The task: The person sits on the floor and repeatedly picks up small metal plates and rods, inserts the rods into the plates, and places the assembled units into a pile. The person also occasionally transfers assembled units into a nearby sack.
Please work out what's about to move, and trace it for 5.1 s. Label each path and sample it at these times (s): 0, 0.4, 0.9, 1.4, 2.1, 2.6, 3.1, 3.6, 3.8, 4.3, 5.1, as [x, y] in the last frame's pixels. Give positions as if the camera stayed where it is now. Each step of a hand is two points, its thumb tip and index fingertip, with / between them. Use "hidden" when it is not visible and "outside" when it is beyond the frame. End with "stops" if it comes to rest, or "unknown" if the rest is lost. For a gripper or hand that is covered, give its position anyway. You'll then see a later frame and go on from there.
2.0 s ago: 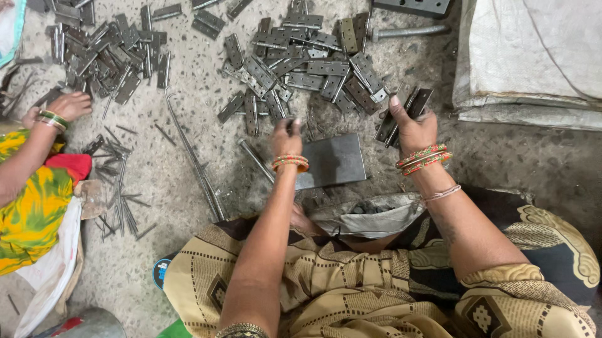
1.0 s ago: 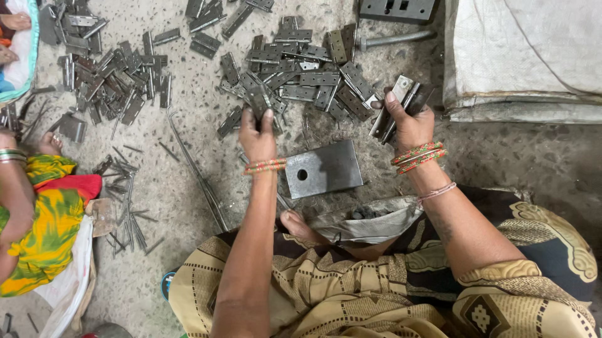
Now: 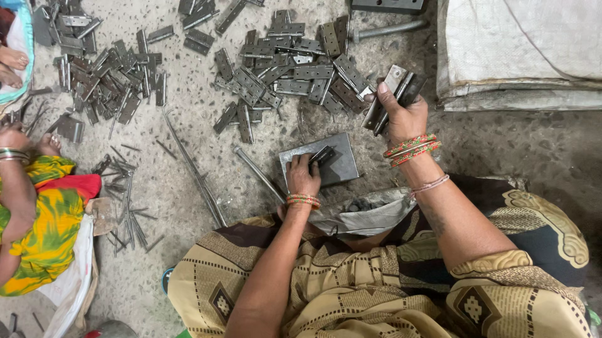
stack of metal hinges: [393, 99] [394, 98] [392, 100] [390, 101] [389, 102] [389, 105] [410, 93] [444, 84] [448, 84] [437, 86] [417, 88]
steel butt hinge: [320, 157] [289, 136] [304, 135] [295, 130] [304, 133] [371, 104] hidden hidden hidden hidden hidden
steel butt hinge: [346, 96] [346, 96] [346, 96] [346, 96] [346, 96] [346, 96] [346, 96] [342, 93] [341, 92] [337, 92] [282, 131]
left hand: [313, 165]/[310, 156] [290, 146]/[292, 137] [298, 152]/[297, 156] [297, 150]/[302, 153] [304, 144]/[309, 148] [371, 127]/[366, 137] [329, 116]/[324, 131] [358, 104]/[335, 95] [361, 104]/[333, 88] [343, 106]/[322, 91] [282, 142]/[273, 129]
right hand: [381, 87]/[380, 84] [383, 87]/[383, 86] [380, 89]/[380, 87] [379, 90]/[377, 88] [377, 90]/[374, 93] [382, 88]/[371, 92] [407, 79]/[407, 78] [453, 65]/[444, 63] [458, 62]/[445, 61] [439, 63]/[434, 63] [412, 72]/[412, 70]

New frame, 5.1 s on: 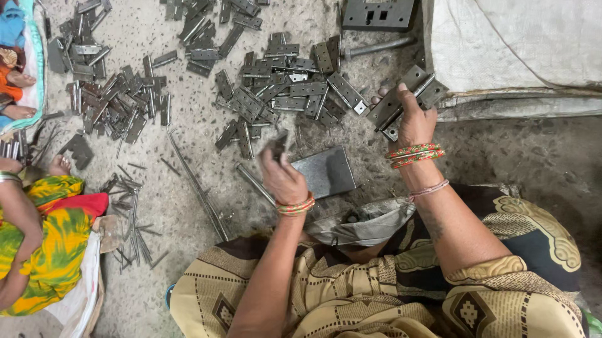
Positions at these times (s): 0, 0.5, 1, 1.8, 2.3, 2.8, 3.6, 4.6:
stack of metal hinges: [407, 101] [414, 103] [399, 103] [355, 136] [376, 108] [373, 128] [368, 160] [359, 166]
steel butt hinge: [279, 146] [318, 162] [294, 148] [290, 154] [293, 135] [296, 151] [301, 183] [300, 191]
left hand: [281, 156]/[271, 144] [318, 177]/[316, 161] [314, 154]/[312, 143] [315, 149]/[301, 135] [339, 141]/[326, 118] [356, 120]/[356, 98] [337, 170]/[335, 162] [326, 165]/[328, 162]
right hand: [401, 86]/[401, 84] [409, 85]/[412, 83] [394, 88]/[399, 85] [341, 129]/[343, 126] [343, 93]/[365, 98] [334, 99]/[344, 102] [356, 160]/[358, 155] [347, 159]/[353, 154]

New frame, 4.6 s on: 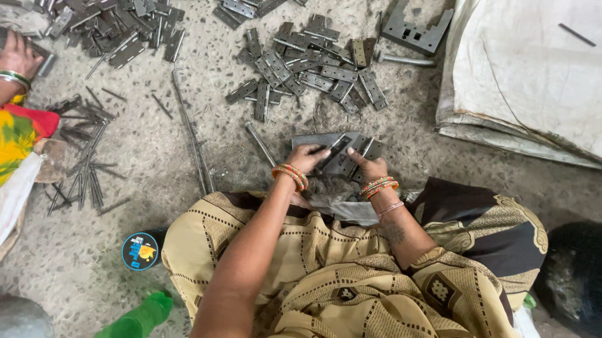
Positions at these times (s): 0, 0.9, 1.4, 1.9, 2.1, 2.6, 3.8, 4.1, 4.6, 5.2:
stack of metal hinges: [359, 158] [426, 154] [426, 153] [420, 151] [422, 151] [426, 148] [415, 150] [411, 149] [410, 147] [422, 145]
steel butt hinge: [334, 153] [346, 156] [350, 144] [356, 143] [356, 143] [356, 143] [356, 143] [356, 143] [352, 159] [413, 83]
long steel bolt: [262, 147] [262, 147] [262, 147] [261, 150] [251, 150] [297, 127] [269, 131] [277, 148] stops
left hand: [328, 151]/[327, 149] [317, 142]/[316, 139] [341, 162]/[343, 152] [270, 159]/[259, 161] [264, 148]/[261, 154] [296, 125]/[295, 115] [266, 142]/[260, 143] [297, 161]/[302, 129] [309, 171]/[319, 154] [347, 118]/[347, 119]
right hand: [352, 148]/[356, 146] [416, 143]/[421, 141] [414, 140]/[422, 139] [410, 140]/[421, 139] [410, 141]/[420, 140] [415, 137]/[423, 136] [405, 139]/[410, 141] [401, 138]/[405, 140] [400, 136]/[406, 140] [412, 133]/[421, 132]

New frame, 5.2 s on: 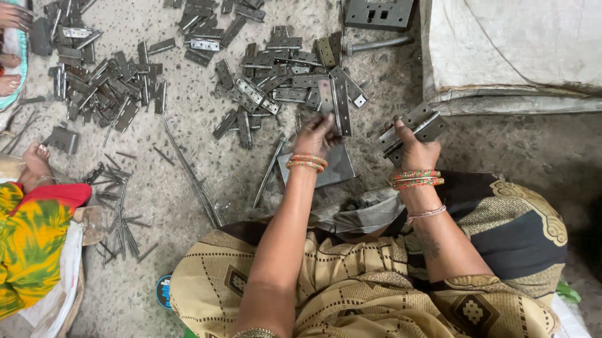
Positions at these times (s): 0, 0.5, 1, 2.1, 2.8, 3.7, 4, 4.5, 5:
stack of metal hinges: [412, 133] [411, 133] [406, 134] [401, 129] [401, 129] [389, 130] [393, 131] [386, 134] [363, 146]
steel butt hinge: [333, 106] [343, 124] [335, 140] hidden hidden hidden hidden hidden hidden
steel butt hinge: [245, 128] [245, 128] [245, 128] [245, 128] [247, 127] [309, 152] [293, 125] [310, 152] [335, 142]
left hand: [333, 120]/[335, 120] [332, 132]/[329, 133] [326, 141]/[321, 147] [352, 130]/[335, 141] [254, 142]/[240, 133] [309, 166]/[298, 158] [301, 141]/[286, 137] [313, 168]/[302, 162] [338, 157]/[322, 150]
right hand: [398, 124]/[408, 120] [398, 123]/[409, 119] [392, 123]/[402, 121] [393, 118]/[401, 113] [398, 121]/[404, 116] [382, 120]/[390, 116] [385, 121]/[394, 118] [378, 126]/[386, 122] [356, 136]/[357, 138]

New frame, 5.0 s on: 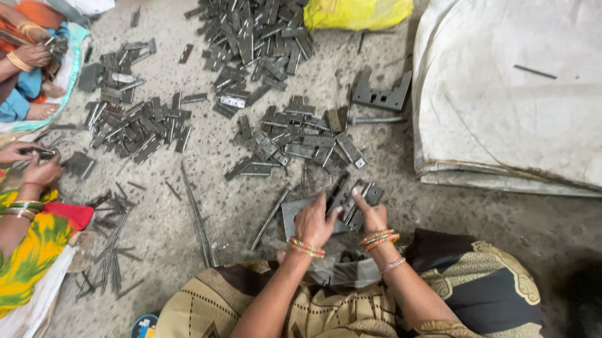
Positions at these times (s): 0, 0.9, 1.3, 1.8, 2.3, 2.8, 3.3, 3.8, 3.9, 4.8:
stack of metal hinges: [360, 203] [353, 208] [355, 208] [357, 208] [357, 208] [373, 205] [384, 199] [381, 201] [380, 200] [374, 196]
steel butt hinge: [300, 150] [300, 150] [300, 150] [300, 150] [300, 150] [300, 150] [300, 150] [284, 155] [278, 158] [319, 210]
steel butt hinge: [319, 141] [319, 141] [319, 141] [319, 141] [319, 141] [319, 141] [318, 141] [306, 148] stops
left hand: [337, 210]/[323, 202] [331, 215]/[325, 214] [328, 209]/[329, 214] [329, 207]/[330, 210] [332, 207]/[334, 207] [331, 199]/[321, 201] [332, 160]/[316, 147] [294, 172]/[285, 160] [287, 174]/[279, 166] [309, 219]/[309, 210]
right hand: [355, 193]/[356, 195] [341, 206]/[345, 201] [344, 208]/[346, 201] [346, 205]/[349, 196] [353, 198]/[352, 195] [361, 196]/[368, 196] [376, 189]/[385, 188] [375, 190]/[386, 192] [374, 190]/[384, 192] [366, 185]/[376, 183]

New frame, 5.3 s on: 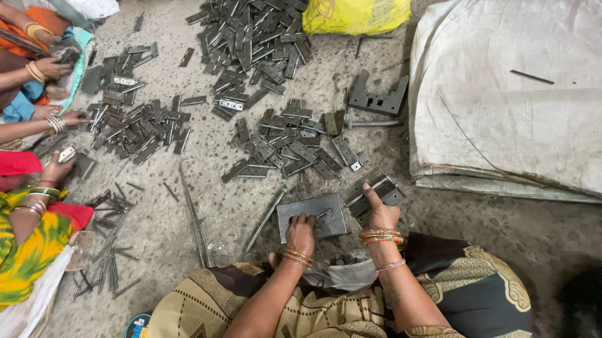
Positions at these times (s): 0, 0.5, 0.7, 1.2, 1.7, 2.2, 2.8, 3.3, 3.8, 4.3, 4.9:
steel butt hinge: [320, 217] [317, 214] [314, 216] [359, 192] hidden hidden hidden hidden hidden hidden hidden
steel butt hinge: [303, 151] [303, 151] [303, 151] [303, 151] [303, 151] [303, 151] [310, 176] [278, 167] [317, 212] [311, 207] [296, 189]
left hand: [315, 230]/[313, 218] [312, 219]/[309, 214] [308, 212]/[303, 207] [367, 218]/[360, 204] [314, 205]/[306, 197] [302, 177]/[299, 164] [310, 186]/[302, 175] [280, 181]/[272, 175] [317, 224]/[306, 209] [302, 211]/[300, 202] [295, 204]/[290, 204]
right hand: [366, 187]/[375, 187] [363, 188]/[373, 188] [362, 188]/[371, 189] [371, 188]/[363, 189] [380, 189]/[388, 190] [381, 191]/[390, 191] [373, 191]/[385, 189] [382, 187]/[389, 188] [379, 187]/[388, 186] [378, 188]/[388, 186] [374, 187]/[384, 184]

